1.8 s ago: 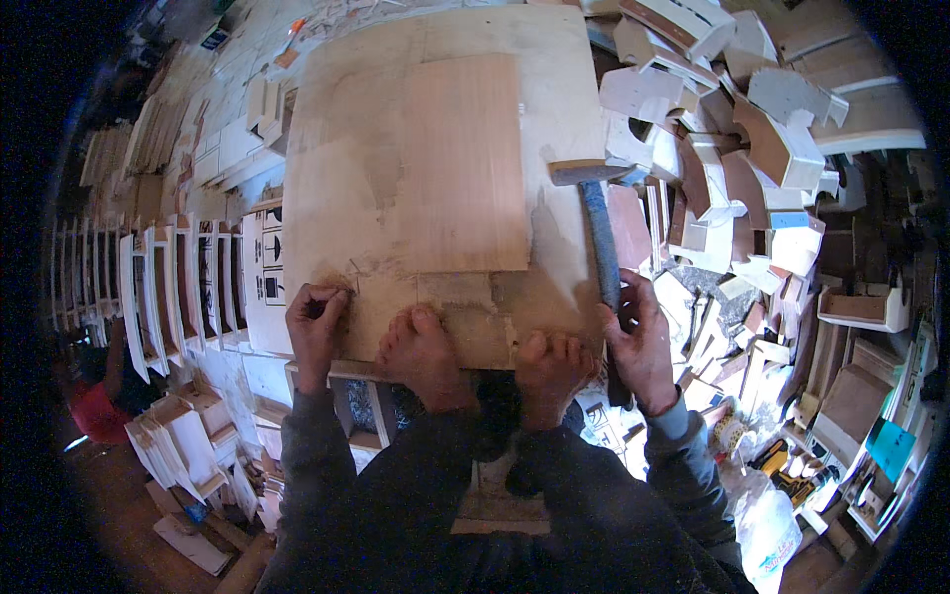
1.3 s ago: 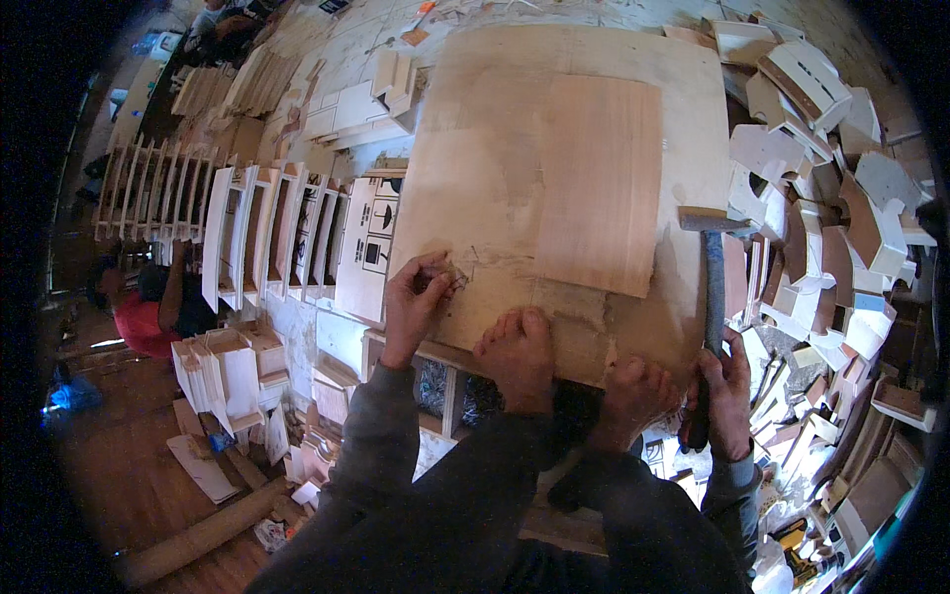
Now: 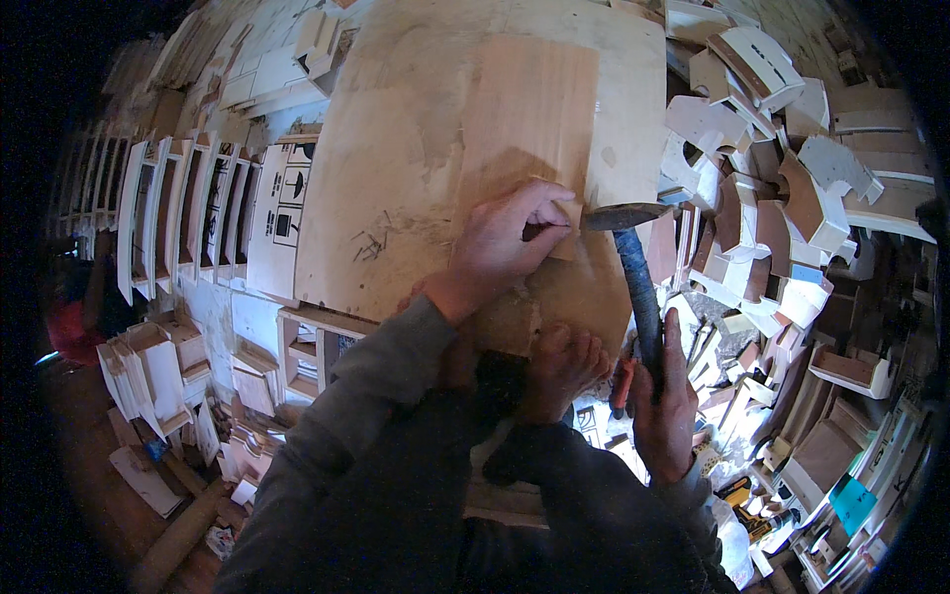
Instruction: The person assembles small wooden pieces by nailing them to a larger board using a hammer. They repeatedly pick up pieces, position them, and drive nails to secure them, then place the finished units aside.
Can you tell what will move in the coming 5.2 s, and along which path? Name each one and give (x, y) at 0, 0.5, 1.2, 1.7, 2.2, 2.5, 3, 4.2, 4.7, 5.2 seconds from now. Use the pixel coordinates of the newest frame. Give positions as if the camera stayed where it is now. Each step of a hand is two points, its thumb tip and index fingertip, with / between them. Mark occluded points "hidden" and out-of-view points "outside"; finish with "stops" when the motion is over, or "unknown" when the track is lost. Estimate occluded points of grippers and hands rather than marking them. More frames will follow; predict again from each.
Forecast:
hammer with blue-wrapped handle: (638, 285) (612, 282) (614, 294) (610, 297) (622, 292) (632, 292) (628, 294) (660, 282) (704, 294) (664, 284)
left hand: (561, 230)/(565, 199) (563, 238)/(561, 205) (525, 254)/(541, 213) (525, 253)/(541, 215) (530, 256)/(543, 212) (529, 255)/(543, 212) (530, 258)/(543, 214) (537, 260)/(548, 217) (478, 225)/(472, 206) (403, 202)/(392, 205)
right hand: (644, 367)/(675, 311) (642, 380)/(655, 318) (611, 368)/(627, 317) (613, 365)/(638, 313) (612, 365)/(638, 313) (613, 365)/(639, 315) (630, 377)/(658, 323) (649, 375)/(675, 323) (679, 373)/(717, 329) (649, 355)/(683, 299)

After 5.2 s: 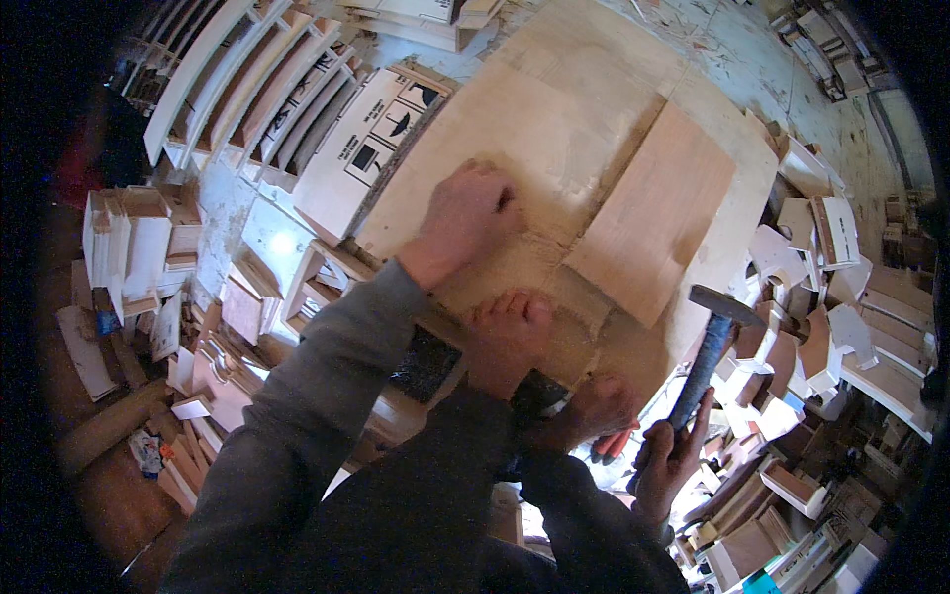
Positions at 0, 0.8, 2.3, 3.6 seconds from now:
hammer with blue-wrapped handle: (701, 371) (660, 337) (676, 337) (682, 348)
left hand: (514, 200)/(500, 197) (583, 208)/(582, 202) (572, 276)/(589, 243) (600, 239)/(606, 189)
right hand: (668, 423)/(708, 388) (642, 400)/(676, 357) (656, 412)/(687, 358) (659, 404)/(697, 367)

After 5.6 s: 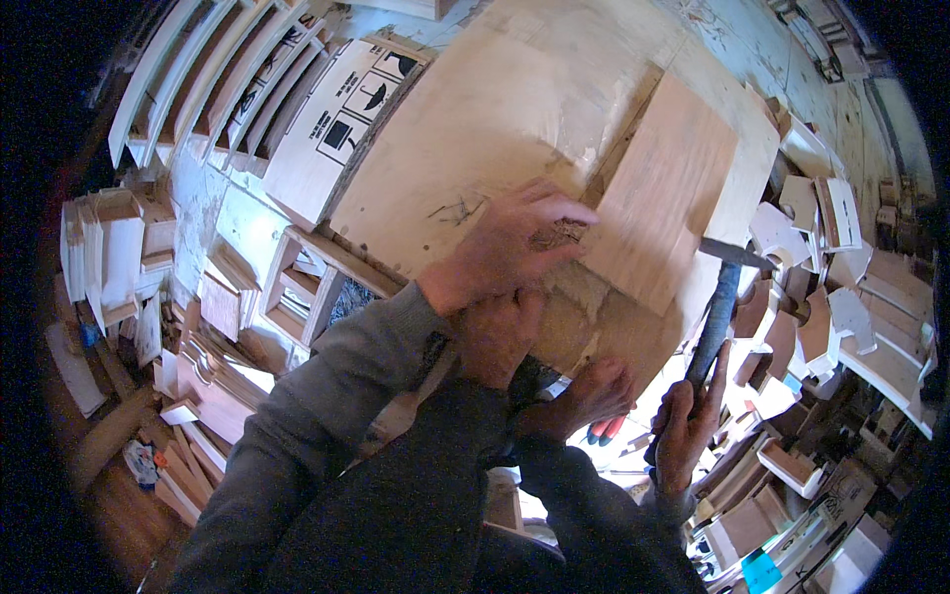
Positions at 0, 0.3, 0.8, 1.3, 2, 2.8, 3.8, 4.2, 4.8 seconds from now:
hammer with blue-wrapped handle: (714, 327) (700, 299) (698, 263) (698, 263) (698, 263) (710, 312) (675, 319) (673, 326) (708, 316)
left hand: (582, 255)/(594, 206) (567, 266)/(583, 220) (569, 260)/(576, 222) (572, 256)/(572, 222) (597, 226)/(588, 219) (600, 239)/(594, 230) (594, 248)/(605, 217) (577, 264)/(604, 216) (574, 264)/(602, 220)
right hand: (685, 383)/(722, 344) (688, 349)/(709, 318) (654, 315)/(680, 265) (655, 310)/(674, 269) (649, 311)/(671, 270) (694, 373)/(701, 358) (660, 392)/(691, 340) (653, 394)/(682, 350) (678, 407)/(720, 349)

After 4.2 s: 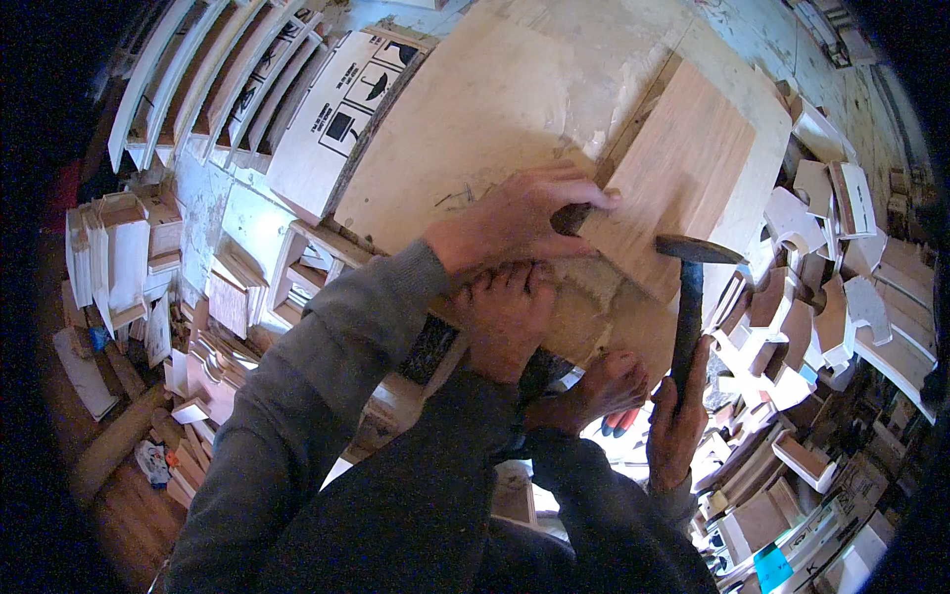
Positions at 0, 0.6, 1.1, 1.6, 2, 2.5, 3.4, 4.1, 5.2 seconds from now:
hammer with blue-wrapped handle: (689, 315) (726, 304) (672, 303) (690, 301) (730, 319) (719, 228) (716, 253) stops
red-handled cutting pliers: (620, 420) (620, 420) (620, 420) (620, 420) (620, 420) (620, 420) (696, 411) (597, 285) (602, 339)
left hand: (589, 251)/(616, 201) (586, 251)/(614, 205) (591, 252)/(618, 205) (593, 253)/(617, 203) (591, 252)/(615, 202) (586, 238)/(607, 191) (625, 164)/(618, 150) (631, 180)/(611, 167) (626, 202)/(633, 186)
right hand: (669, 385)/(698, 339) (694, 400)/(738, 339) (672, 378)/(705, 332) (681, 383)/(712, 337) (688, 385)/(710, 336) (741, 301)/(757, 263) (678, 450)/(678, 384) (605, 326)/(579, 291) (601, 386)/(575, 322)

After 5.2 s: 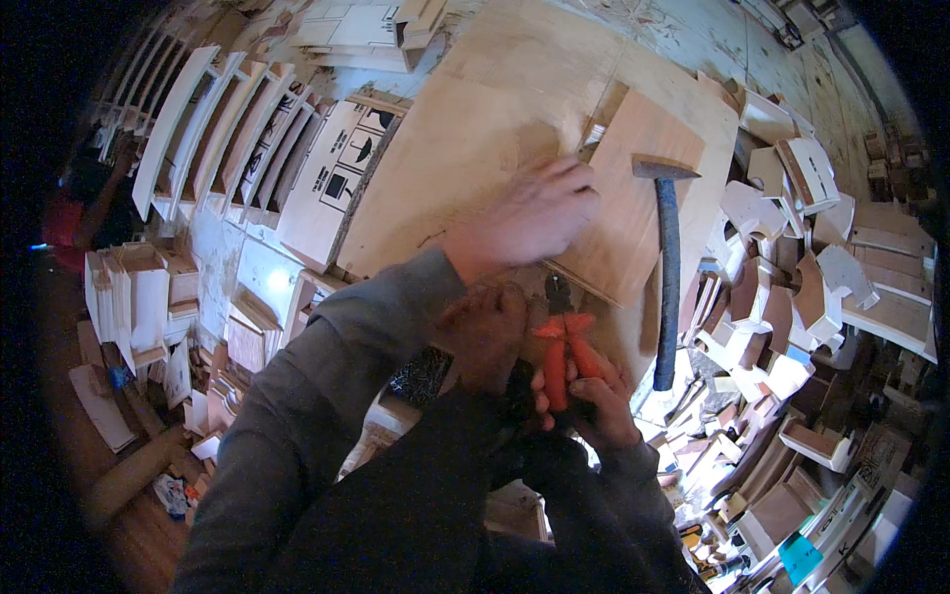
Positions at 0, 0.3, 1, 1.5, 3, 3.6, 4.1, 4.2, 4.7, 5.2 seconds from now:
hammer with blue-wrapped handle: (669, 255) (669, 255) (669, 255) (684, 280) (653, 308) (658, 304) (656, 312) stops
rectangular plywood panel assembly: (626, 196) (626, 196) (627, 197) (623, 193) hidden (107, 94) (170, 114) (175, 105) (171, 105) (178, 98)
red-handled cutting pliers: (566, 342) (501, 291) (609, 423) (593, 424) stops
left hand: (580, 224)/(584, 208) (448, 188)/(448, 170) (586, 184)/(586, 179) (582, 185)/(579, 172) outside (131, 121)/(128, 101) (153, 137)/(154, 113) (159, 142)/(159, 115) (186, 144)/(177, 123) (185, 149)/(174, 121)
right hand: (572, 385)/(547, 334) (523, 345)/(494, 317) (626, 420)/(639, 419) (660, 342)/(684, 313) (626, 341)/(647, 339) (635, 342)/(651, 335) (641, 352)/(654, 347) (639, 356)/(651, 349) (641, 352)/(650, 352) (635, 357)/(652, 352)

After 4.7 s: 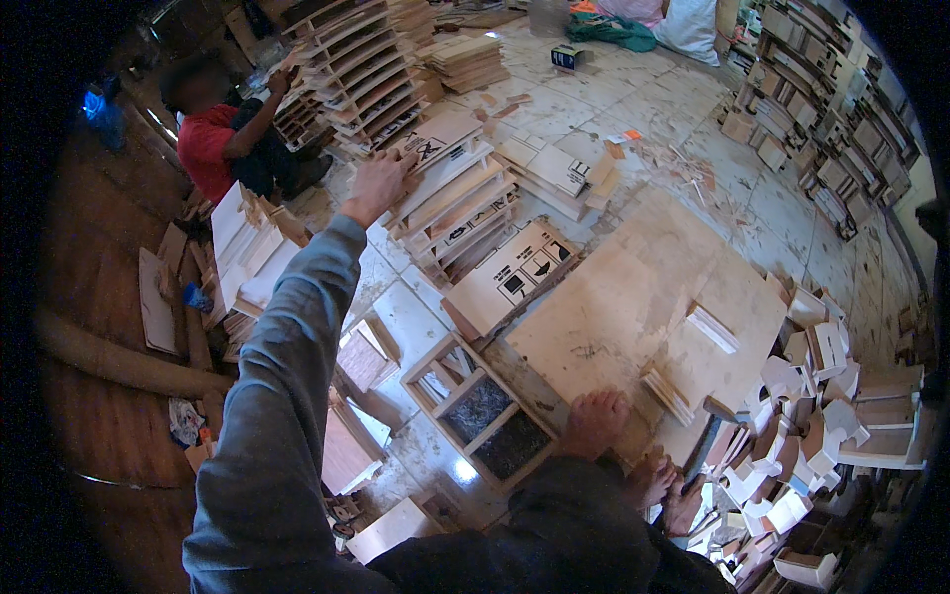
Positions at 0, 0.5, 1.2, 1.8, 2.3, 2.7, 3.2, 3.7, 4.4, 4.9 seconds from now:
hammer with blue-wrapped handle: (702, 443) (704, 442) (670, 507) (640, 551) stops
rectangular plywood panel assembly: (430, 146) (433, 143) (447, 158) hidden hidden hidden hidden hidden hidden hidden
pale yellowish wood block: hidden hidden hidden (725, 574) (728, 526) (739, 518) (737, 537) (775, 458) stops
bunch of reddish wood pieces: hidden hidden hidden hidden hidden (766, 544) (766, 544) (756, 546) (746, 473) (715, 438)
left hand: (415, 180)/(414, 158) (410, 183)/(409, 154) (563, 324)/(560, 312) (645, 445)/(650, 448) (636, 449)/(635, 457) (621, 449)/(625, 457) (627, 450)/(630, 457) (613, 448)/(620, 454) (609, 442)/(615, 452) (616, 444)/(623, 450)
right hand: (680, 474)/(685, 479) (675, 477)/(687, 478) (621, 558)/(642, 546) (701, 567)/(709, 566) (712, 511)/(721, 531) (733, 536)/(754, 523) (702, 548)/(717, 550) (735, 550)/(746, 558) (734, 483)/(741, 475) (709, 576)/(726, 565)

